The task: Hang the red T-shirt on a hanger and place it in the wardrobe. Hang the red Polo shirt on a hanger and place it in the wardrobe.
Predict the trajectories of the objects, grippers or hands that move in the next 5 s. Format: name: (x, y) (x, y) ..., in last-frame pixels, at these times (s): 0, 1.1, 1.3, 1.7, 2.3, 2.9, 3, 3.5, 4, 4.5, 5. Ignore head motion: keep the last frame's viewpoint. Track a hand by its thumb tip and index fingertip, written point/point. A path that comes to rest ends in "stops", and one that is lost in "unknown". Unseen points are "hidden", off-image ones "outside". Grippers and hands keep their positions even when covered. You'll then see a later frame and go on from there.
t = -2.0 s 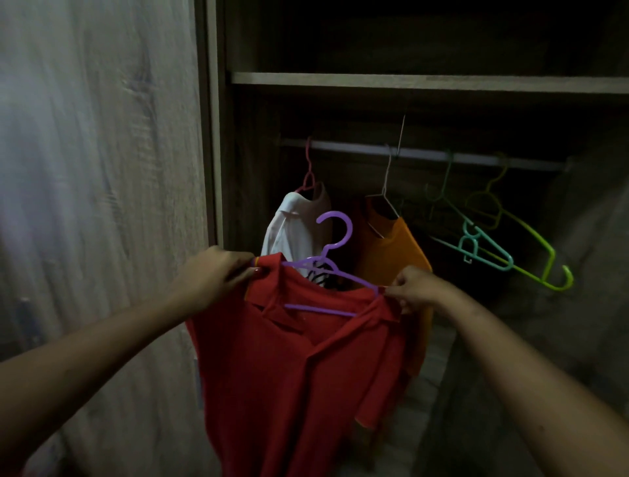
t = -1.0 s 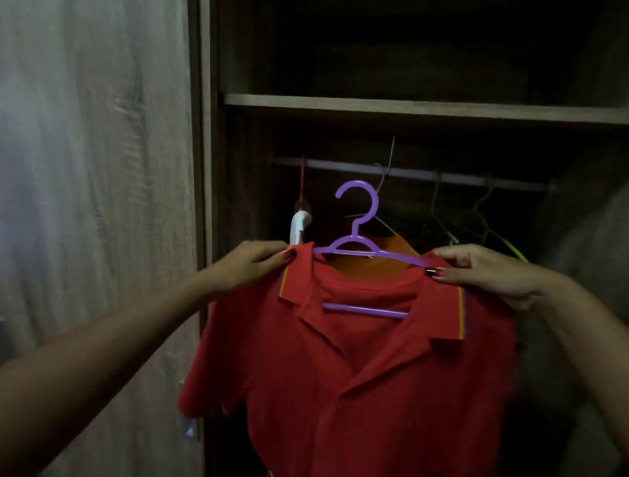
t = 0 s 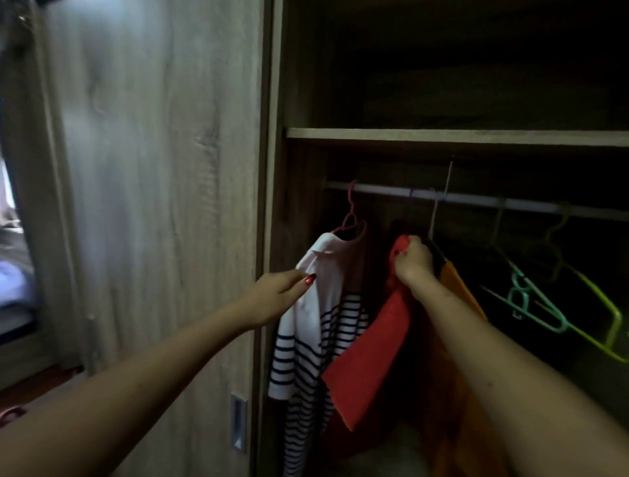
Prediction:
red shirt with yellow-trimmed collar: (374, 359) hidden hidden hidden hidden (445, 360) stops
purple plastic hanger: (409, 216) hidden hidden hidden hidden hidden hidden hidden (425, 225) stops
red polo shirt with white trim: hidden outside outside outside outside (240, 400) (289, 407) (458, 441) (408, 418) (324, 398) (347, 412)
teal green plastic hanger: (516, 285) (516, 285) (516, 285) (516, 285) (516, 285) (516, 285) (516, 285) (516, 285) (516, 285) (490, 269) (491, 299)
left hand: (309, 278)/(307, 286) outside outside outside outside (250, 245)/(252, 217) (281, 253)/(282, 223) (417, 393)/(380, 348) (360, 319)/(401, 323) (353, 308)/(375, 299) (331, 324)/(361, 286)
right hand: (400, 256)/(406, 246) outside outside outside outside (316, 350)/(317, 342) (364, 333)/(364, 337) (424, 275)/(420, 276) (518, 264)/(527, 249) (500, 274)/(496, 274) (498, 324)/(503, 314)

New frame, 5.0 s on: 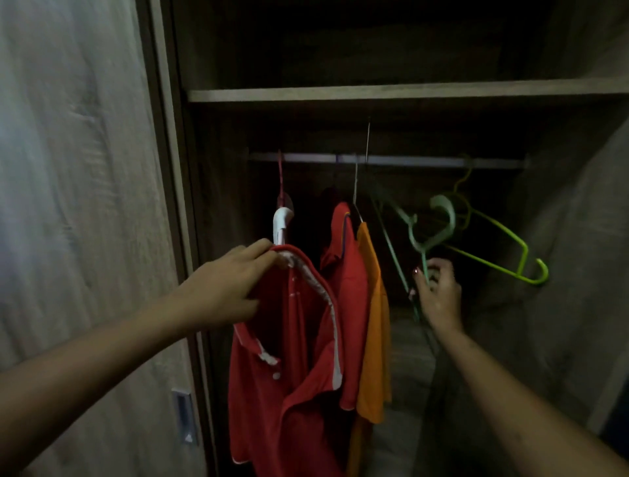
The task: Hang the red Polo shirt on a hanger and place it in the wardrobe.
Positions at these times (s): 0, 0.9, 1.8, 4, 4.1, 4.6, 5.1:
red polo shirt with white trim: (285, 379) (297, 407) (311, 438) hidden (499, 351) (412, 328) hidden
teal green plastic hanger: (411, 251) (389, 209) (356, 340) hidden (477, 195) (419, 205) hidden
left hand: (261, 298)/(289, 256) (275, 296)/(317, 270) (218, 337)/(264, 333) (343, 292)/(342, 292) (343, 290)/(346, 286) (319, 311)/(327, 295) (83, 456)/(90, 443)
right hand: (419, 272)/(422, 262) (402, 240)/(401, 241) (381, 342)/(387, 364) unknown

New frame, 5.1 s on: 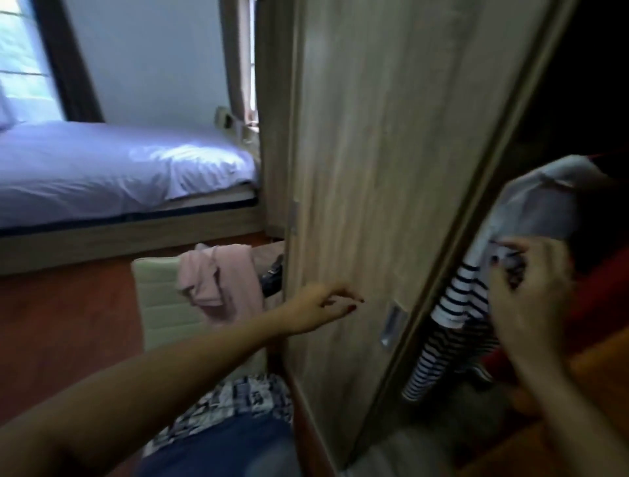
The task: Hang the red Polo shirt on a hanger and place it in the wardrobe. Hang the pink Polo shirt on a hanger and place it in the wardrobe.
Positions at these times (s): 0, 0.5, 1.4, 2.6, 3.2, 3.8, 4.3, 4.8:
pink polo shirt: (224, 283) (224, 283) (229, 252) (536, 446) (542, 418) outside (561, 459) (590, 458)
left hand: (341, 301)/(342, 296) (176, 235)/(166, 250) (236, 212)/(246, 202) outside outside (618, 377)/(588, 417) outside outside
right hand: (479, 261)/(479, 242) (241, 251)/(240, 247) (284, 235)/(276, 237) outside outside outside outside outside

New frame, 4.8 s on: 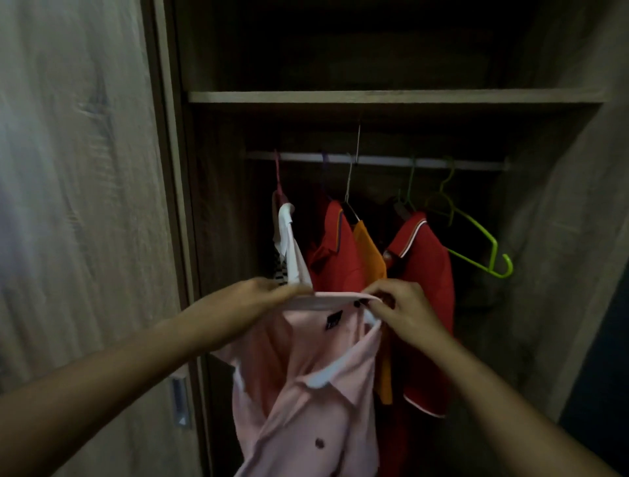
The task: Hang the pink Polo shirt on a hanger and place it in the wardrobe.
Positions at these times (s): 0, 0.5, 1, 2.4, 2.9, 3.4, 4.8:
pink polo shirt: (310, 393) (308, 349) (306, 359) (340, 427) (340, 440) (338, 429) (549, 392)
lime green plastic hanger: (467, 226) (459, 222) (447, 271) (379, 349) (355, 323) (330, 303) (505, 235)
left hand: (302, 306)/(302, 292) (300, 271)/(310, 256) (289, 273)/(306, 251) (291, 315)/(318, 311) (298, 326)/(289, 329) (264, 300)/(264, 313) (360, 263)/(377, 252)
right hand: (367, 302)/(358, 300) (472, 233)/(481, 216) (450, 278)/(461, 266) (402, 353)/(399, 353) (371, 319)/(375, 333) (409, 319)/(415, 330) (560, 235)/(555, 250)

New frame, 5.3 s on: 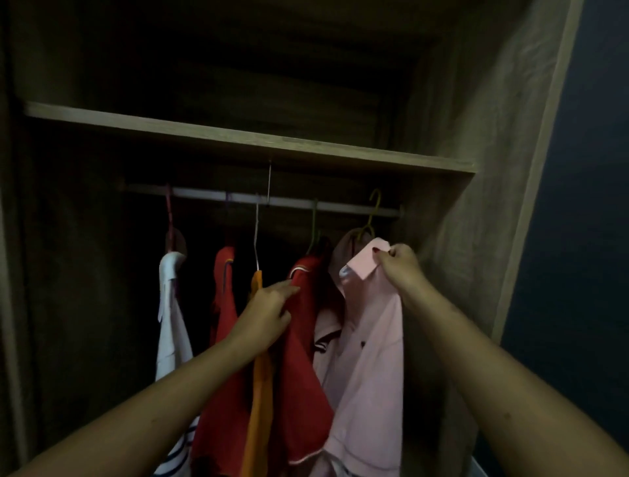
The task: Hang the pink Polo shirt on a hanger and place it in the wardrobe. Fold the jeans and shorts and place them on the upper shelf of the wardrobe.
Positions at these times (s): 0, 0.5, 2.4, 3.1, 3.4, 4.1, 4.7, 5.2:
lime green plastic hanger: (367, 236) (358, 246) hidden hidden hidden hidden hidden hidden
left hand: (280, 311)/(300, 281) (294, 316)/(310, 289) unknown
right hand: (376, 249)/(377, 258) (367, 272)/(374, 273) outside unknown

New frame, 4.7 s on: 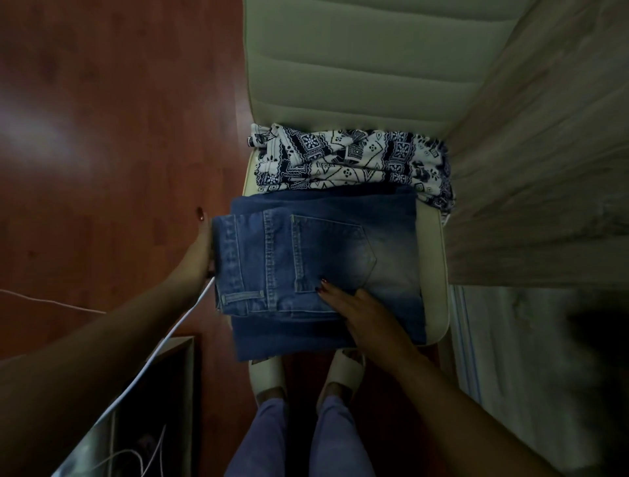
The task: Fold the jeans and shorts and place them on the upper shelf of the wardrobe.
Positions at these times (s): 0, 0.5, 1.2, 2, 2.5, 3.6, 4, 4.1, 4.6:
black and white patterned shorts: (349, 160) (349, 160) (361, 157) (401, 86) hidden hidden hidden hidden hidden
left hand: (223, 217)/(235, 240) (254, 248)/(235, 244) (303, 173)/(297, 163) outside unknown
right hand: (352, 313)/(322, 283) (358, 311)/(350, 290) (448, 180)/(445, 173) (434, 143)/(472, 90) unknown

